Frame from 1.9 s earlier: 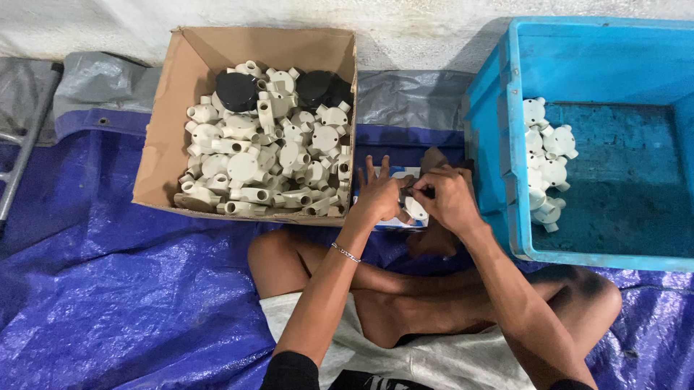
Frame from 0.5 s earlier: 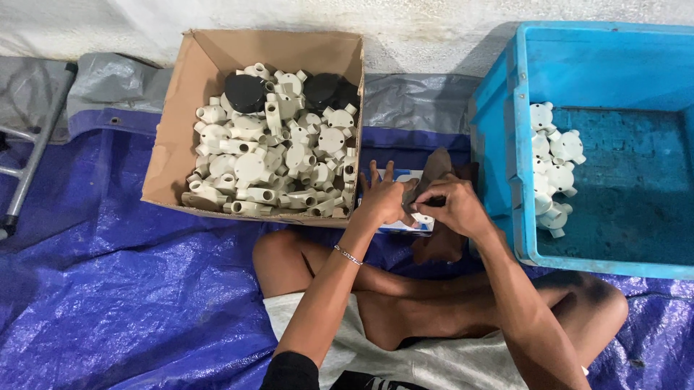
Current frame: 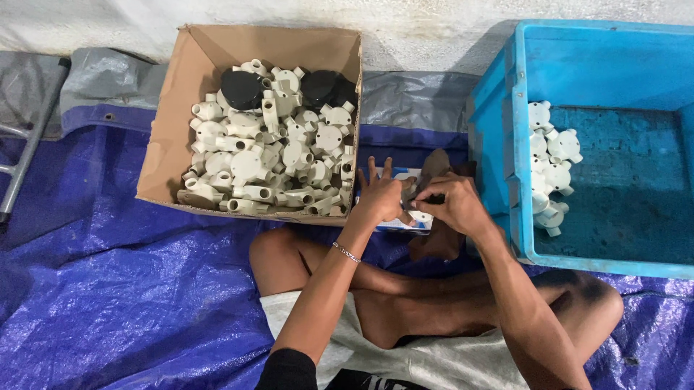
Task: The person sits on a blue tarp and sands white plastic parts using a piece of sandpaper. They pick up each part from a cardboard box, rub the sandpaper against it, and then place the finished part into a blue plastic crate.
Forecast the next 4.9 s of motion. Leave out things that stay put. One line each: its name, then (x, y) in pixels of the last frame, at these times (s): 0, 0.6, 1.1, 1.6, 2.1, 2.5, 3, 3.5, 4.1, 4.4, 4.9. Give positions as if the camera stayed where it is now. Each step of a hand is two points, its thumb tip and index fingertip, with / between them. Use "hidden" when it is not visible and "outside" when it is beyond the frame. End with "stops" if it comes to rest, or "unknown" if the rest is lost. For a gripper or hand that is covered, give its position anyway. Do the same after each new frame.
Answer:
white plastic junction box: (416, 209) (417, 207) (416, 207) (414, 193) stops
brown sandpaper sheet: (435, 195) (435, 196) (437, 200) (447, 198) (484, 171) (433, 194) (435, 195) (438, 196) (434, 186) stops
left hand: (410, 223)/(413, 181) (412, 223)/(414, 180) (413, 223)/(414, 180) (406, 209)/(384, 188) (423, 222)/(398, 182) (413, 218)/(399, 181) (412, 220)/(402, 181) (418, 221)/(400, 187) (405, 210)/(398, 190) (405, 219)/(398, 191) (406, 221)/(396, 192)
right hand: (415, 205)/(416, 201) (416, 198)/(418, 192) (417, 206)/(419, 204) (467, 167)/(472, 166) (546, 144)/(542, 131) (423, 195)/(418, 184) (427, 192)/(426, 185) (430, 181)/(429, 178) (420, 190)/(422, 187) stops

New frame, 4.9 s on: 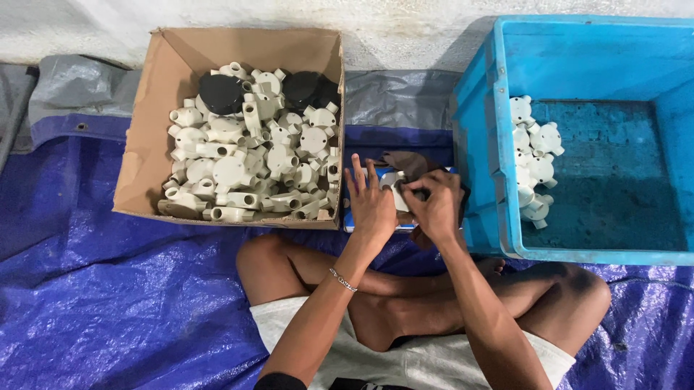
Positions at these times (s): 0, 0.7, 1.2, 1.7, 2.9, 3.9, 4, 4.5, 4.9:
white plastic junction box: (398, 195) (398, 193) (406, 195) (403, 197) (394, 205) (392, 212) (397, 208) (407, 205) (405, 207)
left hand: (395, 221)/(383, 192) (395, 212)/(384, 192) (400, 219)/(391, 179) (393, 210)/(395, 177) (402, 215)/(388, 199) (400, 221)/(388, 206) (402, 221)/(392, 205) stops
right hand: (407, 193)/(410, 188) (410, 193)/(412, 190) (442, 177)/(448, 164) (418, 190)/(413, 181) (402, 211)/(403, 201) (401, 227)/(395, 208) (419, 223)/(413, 205) (428, 214)/(422, 196) (419, 220)/(417, 203)

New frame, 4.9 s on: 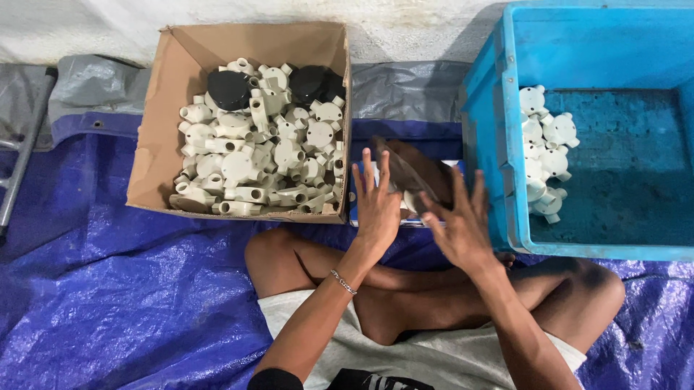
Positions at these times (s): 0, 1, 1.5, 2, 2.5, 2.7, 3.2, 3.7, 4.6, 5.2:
white plastic junction box: (410, 202) (409, 202) (412, 198) (408, 189) (415, 198) (419, 195) (414, 197) (411, 197) (417, 206) (395, 201)
brown sandpaper sheet: (419, 173) (419, 176) (424, 173) (424, 172) (423, 169) (424, 177) (433, 193) (431, 196) (470, 194) (418, 195)
left hand: (410, 208)/(399, 197) (409, 209)/(401, 198) (409, 208)/(400, 197) (414, 208)/(400, 198) (415, 214)/(399, 204) (413, 209)/(394, 206) (411, 192)/(394, 200) (411, 211)/(405, 186) (410, 199)/(404, 191) (399, 211)/(391, 187)
right hand: (423, 215)/(422, 198) (425, 222)/(426, 203) (427, 212)/(427, 193) (416, 203)/(420, 186) (434, 203)/(434, 196) (458, 182)/(458, 176) (436, 191)/(434, 181) (427, 189)/(431, 187) (524, 138)/(539, 146) (409, 191)/(406, 166)

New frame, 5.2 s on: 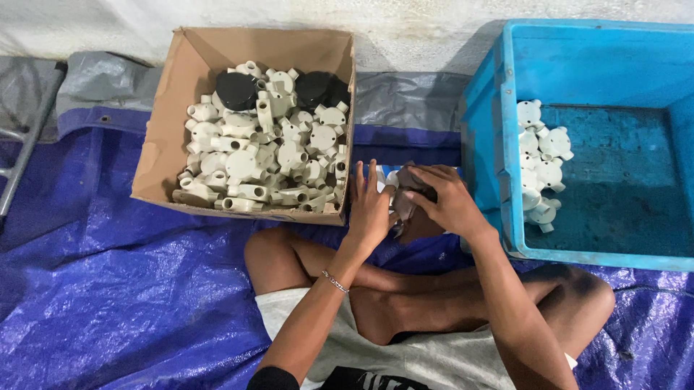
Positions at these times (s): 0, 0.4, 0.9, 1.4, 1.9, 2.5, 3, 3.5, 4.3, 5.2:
white plastic junction box: (395, 205) (397, 205) (398, 202) (399, 205) (407, 201) (405, 199) (406, 201) (409, 202) stops
brown sandpaper sheet: (419, 198) (419, 198) (419, 195) (423, 196) (431, 192) stops
right hand: (410, 194)/(408, 170) (405, 196)/(411, 180) (407, 199)/(404, 188) (399, 215)/(400, 200) (418, 203)/(417, 186) (412, 212)/(415, 191) (412, 210)/(414, 189) (416, 201)/(413, 187) (424, 199)/(416, 187) (422, 204)/(416, 190)

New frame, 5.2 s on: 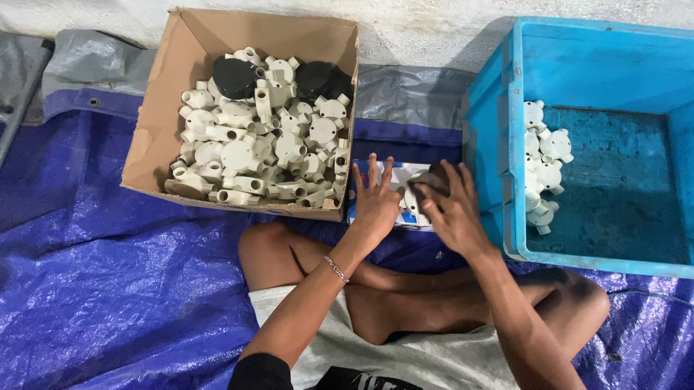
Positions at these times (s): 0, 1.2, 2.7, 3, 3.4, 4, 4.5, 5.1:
white plastic junction box: (411, 202) (409, 204) (411, 202) (414, 204) (415, 203) (407, 198) (415, 177) (576, 130)
left hand: (401, 211)/(401, 195) (401, 211)/(402, 193) (403, 210)/(404, 193) (403, 204)/(404, 194) (402, 200)/(402, 196) (386, 200)/(381, 196) (388, 186)/(382, 172) (529, 143)/(525, 137)
right hand: (423, 203)/(417, 189) (414, 213)/(412, 201) (424, 209)/(409, 194) (440, 202)/(418, 177) (428, 212)/(417, 196) (438, 186)/(425, 162) (411, 220)/(433, 158) (559, 171)/(600, 115)

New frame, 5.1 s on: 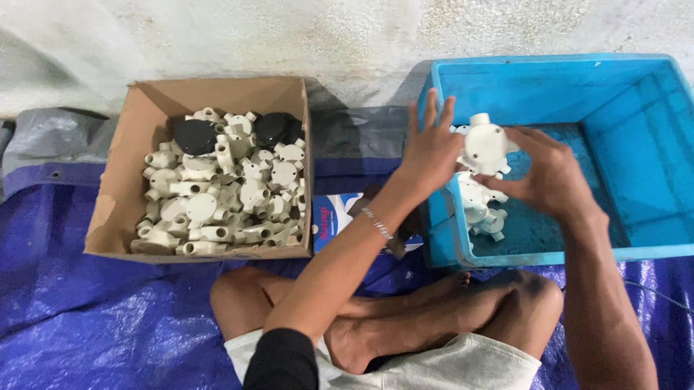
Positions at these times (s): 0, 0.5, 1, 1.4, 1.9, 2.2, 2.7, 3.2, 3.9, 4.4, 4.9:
white plastic junction box: (485, 144) (491, 161) (478, 163) hidden hidden hidden hidden hidden hidden hidden hidden
brown sandpaper sheet: (387, 217) (387, 217) (387, 217) (387, 217) (387, 217) (387, 217) (387, 217) (387, 217) (377, 221) (381, 205) (368, 224)
white plastic junction box: (254, 194) (254, 194) (254, 194) (254, 194) (258, 191) (260, 189) (263, 186) (266, 177) (355, 205) (359, 216) (355, 216)
left hand: (455, 160)/(451, 155) (482, 165)/(477, 154) (470, 155)/(471, 147) (401, 140)/(401, 120) (264, 182)/(261, 164) (251, 191)/(251, 184) (260, 199)/(256, 180) (276, 194)/(263, 168) (354, 228)/(345, 189) (351, 235)/(356, 201) (360, 237)/(351, 203)
right hand: (478, 180)/(498, 131) (482, 185)/(499, 168) (475, 154)/(472, 135) (396, 132)/(398, 119) (277, 182)/(276, 172) (276, 188)/(278, 186) (275, 187)/(276, 181) (277, 183)/(275, 173) (372, 204)/(372, 195) (396, 189)/(401, 182) (366, 211)/(356, 199)

